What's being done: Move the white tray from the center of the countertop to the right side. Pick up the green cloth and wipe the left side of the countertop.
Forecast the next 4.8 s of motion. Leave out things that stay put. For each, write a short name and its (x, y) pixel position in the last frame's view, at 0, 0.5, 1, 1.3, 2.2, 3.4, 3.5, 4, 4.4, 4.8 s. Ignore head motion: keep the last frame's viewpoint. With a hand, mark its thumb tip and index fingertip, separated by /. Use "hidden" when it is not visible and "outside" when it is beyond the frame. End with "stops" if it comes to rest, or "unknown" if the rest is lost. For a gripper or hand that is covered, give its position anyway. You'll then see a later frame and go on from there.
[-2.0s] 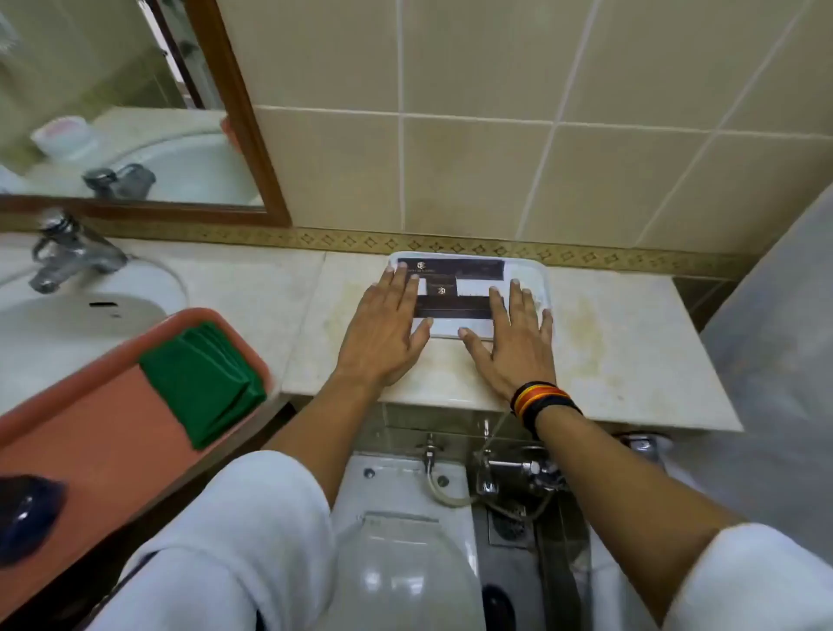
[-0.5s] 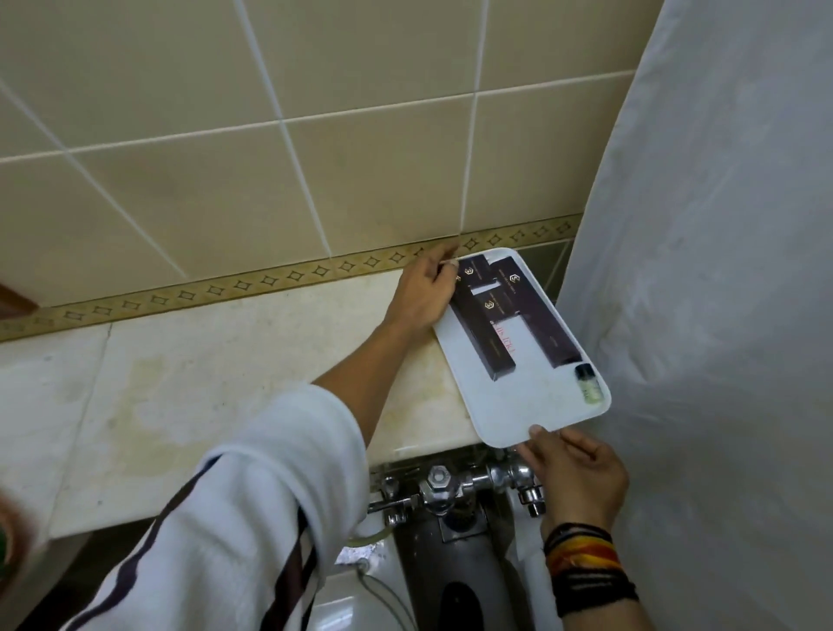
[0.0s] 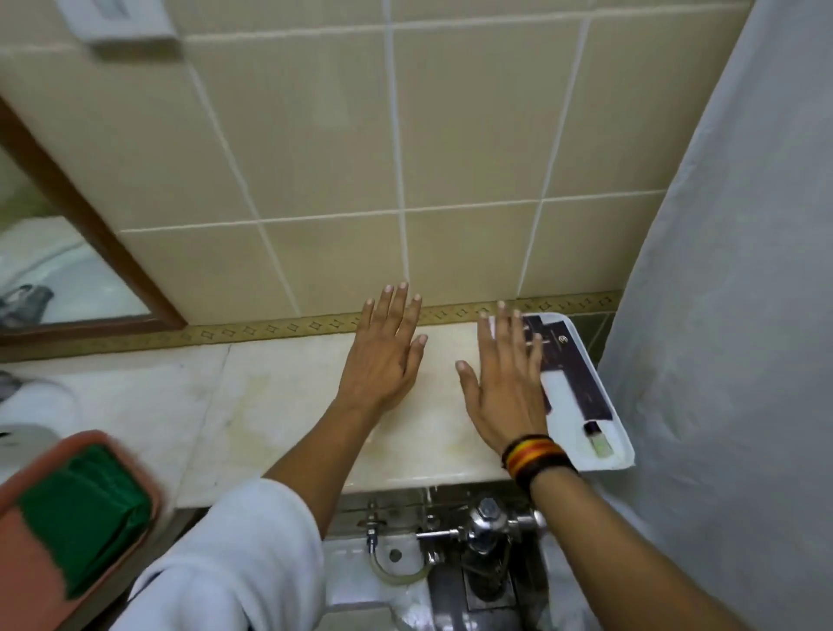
green cloth: (85, 517) (85, 517) (62, 515) (71, 479) (342, 444) (376, 370) (383, 374) (201, 386) (312, 445) (224, 379)
left hand: (420, 335)/(413, 293) (47, 436)/(47, 398) (33, 504)/(31, 495) (46, 447)/(51, 434) (298, 422)/(303, 391) (368, 384)/(363, 352) (386, 352)/(371, 329) (197, 371)/(168, 362) (306, 426)/(280, 403) (225, 361)/(203, 345)
right hand: (466, 359)/(490, 313) (162, 428)/(178, 371) (65, 534)/(82, 501) (86, 501)/(88, 452) (327, 448)/(343, 411) (414, 363)/(427, 349) (417, 362)/(431, 349) (414, 362)/(426, 353) stops

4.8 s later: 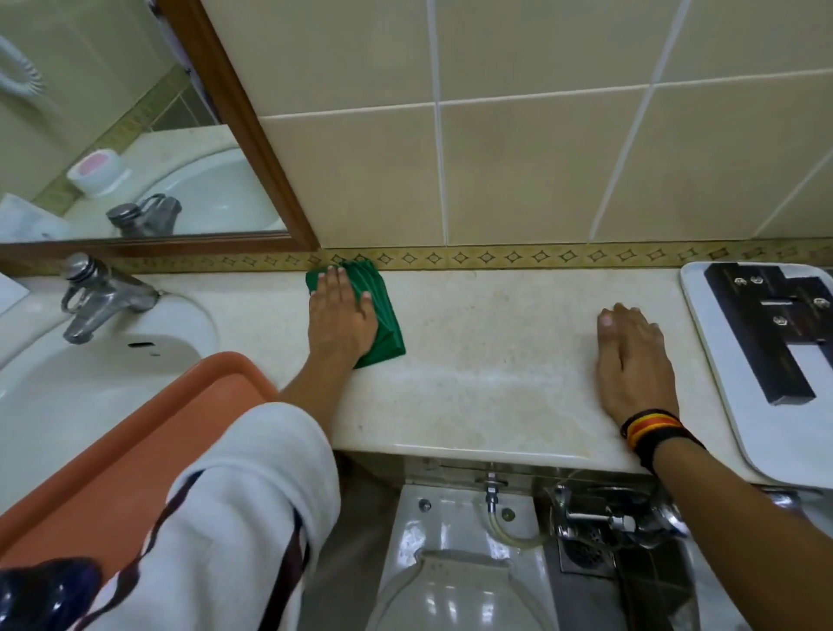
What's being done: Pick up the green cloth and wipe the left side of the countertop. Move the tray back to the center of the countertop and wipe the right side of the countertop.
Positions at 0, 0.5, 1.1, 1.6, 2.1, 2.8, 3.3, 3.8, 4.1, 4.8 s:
white tray with toiletries: (785, 370) (785, 370) outside (553, 334) (498, 321) stops
green cloth: (361, 312) (354, 314) (354, 314) (354, 314) (354, 314) (328, 289) (644, 377) (663, 400) (658, 323) (740, 320)
left hand: (364, 293)/(338, 272) (560, 300)/(553, 272) (769, 276)/(720, 294) (438, 307)/(435, 343) (303, 284)/(302, 291) (312, 257)/(311, 256) (612, 337)/(599, 322) (544, 441)/(573, 401) (536, 436)/(566, 395) (535, 438)/(564, 398)
right hand: (609, 319)/(608, 311) (786, 469)/(769, 484) outside (678, 373)/(678, 370) (549, 321)/(565, 303) (352, 351)/(332, 333) (671, 493)/(644, 442) (652, 393)/(672, 356) (645, 303)/(651, 275) (727, 299)/(739, 274)

